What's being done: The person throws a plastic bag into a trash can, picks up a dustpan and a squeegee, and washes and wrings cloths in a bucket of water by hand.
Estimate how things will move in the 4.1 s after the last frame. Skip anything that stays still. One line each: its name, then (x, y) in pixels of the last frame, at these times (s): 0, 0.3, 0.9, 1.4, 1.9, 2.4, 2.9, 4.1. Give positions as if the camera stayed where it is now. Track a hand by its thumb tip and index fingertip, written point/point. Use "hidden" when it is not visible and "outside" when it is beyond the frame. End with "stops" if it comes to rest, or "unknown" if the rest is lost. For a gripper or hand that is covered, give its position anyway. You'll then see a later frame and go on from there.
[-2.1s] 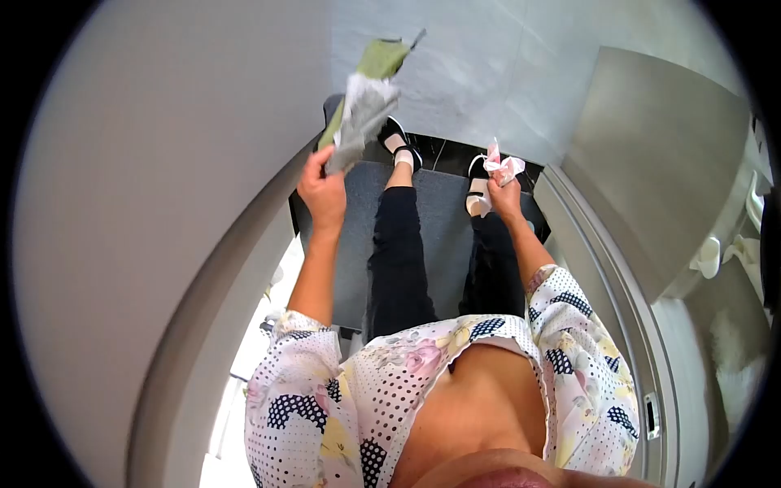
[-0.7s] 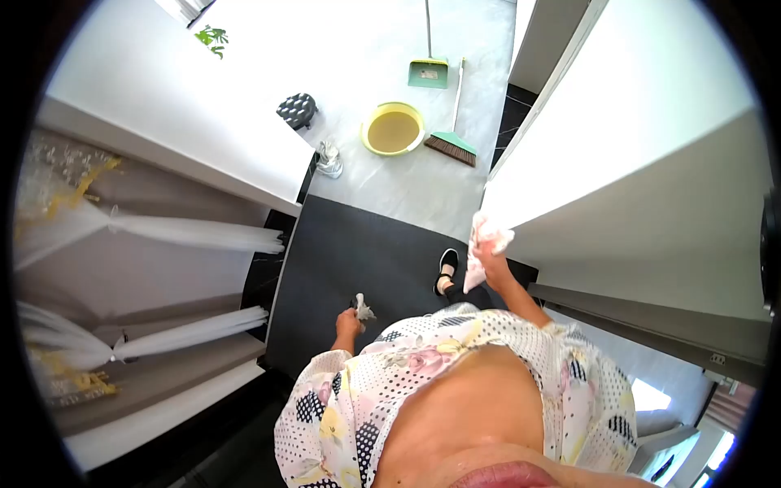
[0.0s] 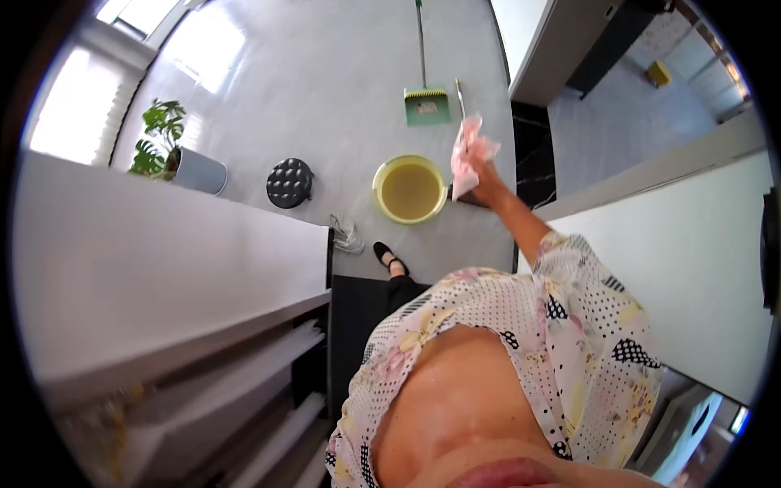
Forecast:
pink and white plastic bag: (470, 151) (468, 133) (431, 114) (391, 46) (462, 30) outside outside outside
left hand: (366, 341)/(365, 341) (328, 302)/(327, 301) (320, 263)/(320, 261) (307, 197)/(309, 199) (317, 84)/(316, 88) (347, 68)/(346, 70) (334, 76)/(334, 79) outside
right hand: (464, 171)/(464, 161) (453, 147)/(455, 132) (424, 118)/(427, 113) (383, 57)/(386, 50) (458, 28)/(464, 30) outside outside outside

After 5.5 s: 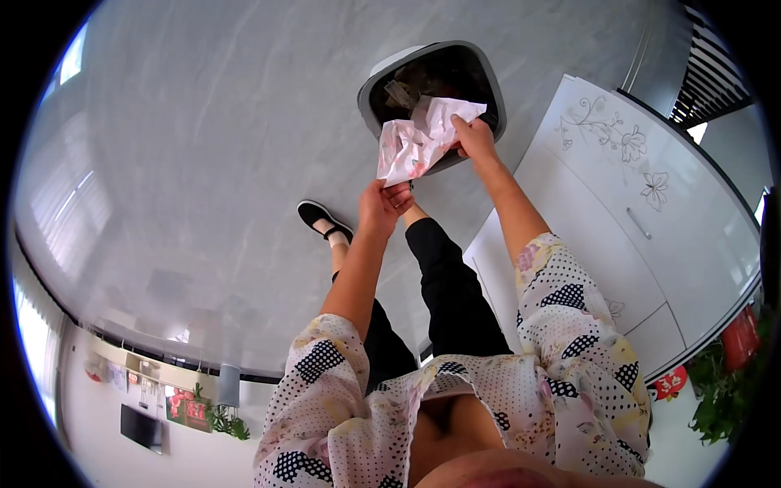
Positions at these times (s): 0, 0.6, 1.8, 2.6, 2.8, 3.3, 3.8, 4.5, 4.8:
pink and white plastic bag: (421, 138) (432, 134) (426, 111) (445, 90) (444, 98) (431, 101) (417, 100) (435, 95) (435, 95)
left hand: (385, 183)/(396, 180) (385, 159)/(384, 146) (384, 114)/(386, 114) (407, 95)/(404, 95) (404, 103)/(399, 103) (391, 101)/(386, 102) (380, 190)/(376, 168) (321, 258)/(320, 252) (281, 221)/(284, 213)
right hand: (455, 119)/(453, 126) (462, 121)/(457, 121) (463, 131)/(466, 120) (474, 116)/(469, 121) (474, 126)/(471, 128) (453, 137)/(467, 105) (394, 117)/(394, 95) (438, 147)/(441, 150) (442, 267)/(443, 266)

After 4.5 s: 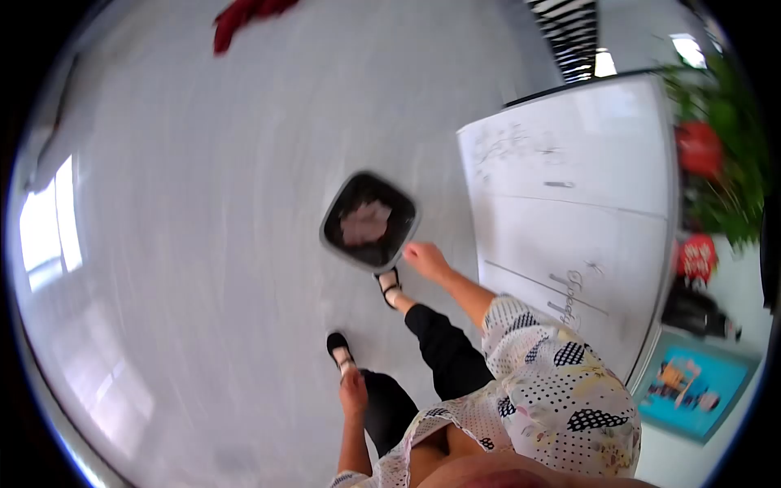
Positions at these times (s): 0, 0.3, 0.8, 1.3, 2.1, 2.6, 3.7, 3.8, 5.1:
green long-handled dustpan: hidden hidden (559, 309) (559, 309) (559, 309) (559, 309) (500, 322) (502, 335) (526, 352)
green squeegee broom: hidden hidden hidden (644, 332) (644, 332) (644, 332) (644, 332) (644, 332) (643, 312)
left hand: (359, 376)/(358, 372) (318, 358)/(318, 352) (229, 369)/(232, 365) (343, 324)/(343, 322) (537, 271)/(535, 269) (589, 307)/(595, 298) (558, 373)/(558, 355) (556, 401)/(556, 388) (597, 377)/(592, 363)
right hand: (406, 254)/(410, 255) (468, 345)/(469, 344) (413, 412)/(407, 412) (427, 423)/(417, 422) (480, 425)/(476, 423) (511, 427)/(505, 429) (536, 387)/(534, 388) (563, 365)/(560, 368) (579, 329)/(576, 330)

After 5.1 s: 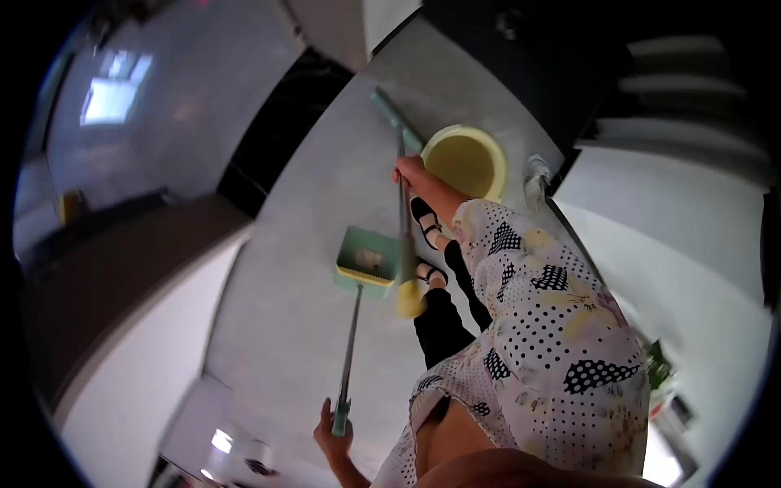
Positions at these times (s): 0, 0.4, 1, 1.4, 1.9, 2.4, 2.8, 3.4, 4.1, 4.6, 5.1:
green long-handled dustpan: (367, 261) (362, 251) (420, 94) outside (459, 39) (461, 58) (378, 13) outside outside outside outside
green squeegee broom: (398, 122) (652, 71) (690, 90) hidden hidden hidden hidden hidden hidden outside hidden
left hand: (345, 418)/(332, 402) (326, 350)/(315, 335) (560, 85)/(523, 53) outside (560, 8)/outside (566, 14)/(547, 1) outside outside outside outside outside
right hand: (395, 161)/(395, 161) (522, 122)/(518, 130) (629, 113)/(631, 118) (640, 60)/(641, 63) (612, 55)/(613, 57) (623, 47)/(626, 51) outside outside outside outside outside

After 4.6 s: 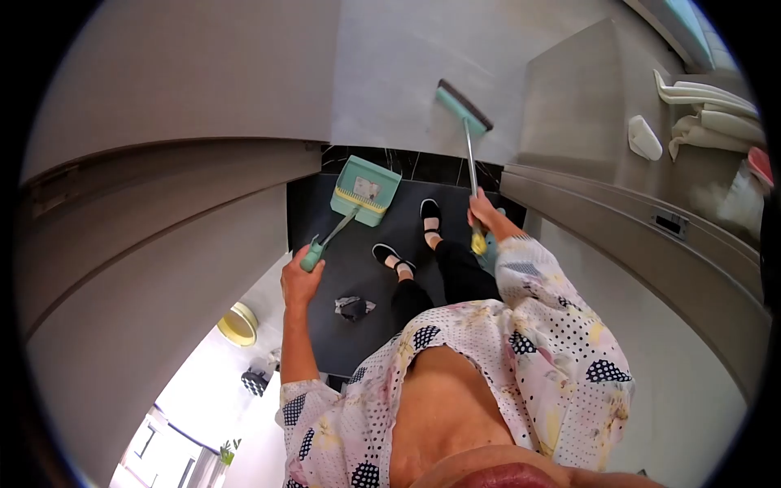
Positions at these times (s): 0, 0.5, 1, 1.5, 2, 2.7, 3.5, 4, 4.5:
green long-handled dustpan: (364, 192) (349, 199) (341, 215) (334, 230) (342, 225) (354, 220) (341, 243) (348, 244) (349, 240)
green squeegee broom: (464, 107) (484, 67) (383, 97) (371, 124) (383, 153) (463, 130) (396, 180) (402, 180) (429, 173)
left hand: (321, 262)/(310, 246) (316, 283)/(305, 267) (317, 287)/(308, 272) (328, 286)/(318, 271) (331, 274)/(321, 259) (333, 248)/(326, 234) (326, 280)/(317, 266) (336, 285)/(328, 272) (325, 298)/(313, 283)
right hand: (472, 196)/(471, 188) (490, 140)/(490, 140) (444, 179)/(444, 171) (488, 191)/(483, 181) (489, 190)/(481, 177) (484, 209)/(483, 208) (495, 269)/(488, 261) (457, 257)/(457, 258) (498, 266)/(492, 262)

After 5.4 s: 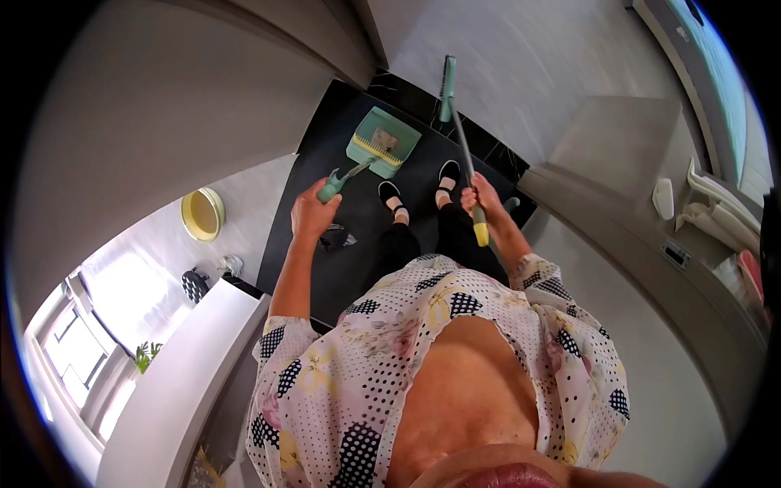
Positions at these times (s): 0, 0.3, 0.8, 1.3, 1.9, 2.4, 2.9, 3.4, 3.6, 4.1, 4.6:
green long-handled dustpan: (383, 143) (388, 140) (405, 135) (398, 140) (396, 121) (393, 135) (398, 161) (296, 245) (236, 300) (258, 311) (212, 310)
green squeegee broom: (448, 89) (465, 54) (415, 62) (454, 85) (464, 47) (401, 129) (473, 111) (330, 158) (275, 210) (275, 255) (268, 215)
left hand: (338, 196)/(329, 179) (331, 208)/(321, 192) (343, 228)/(327, 217) (350, 221)/(335, 204) (367, 159)/(358, 145) (383, 168)/(374, 152) (381, 215)/(371, 197) (281, 301)/(270, 290) (249, 327)/(242, 318) (267, 336)/(260, 327) (235, 353)/(228, 344)
right hand: (471, 177)/(471, 177) (497, 165)/(500, 154) (460, 138)/(463, 148) (512, 172)/(509, 167) (512, 143)/(509, 140) (484, 212)/(477, 210) (505, 194)/(505, 195) (393, 221)/(391, 212) (327, 261)/(330, 250) (364, 295)/(365, 281) (317, 240)/(319, 238)

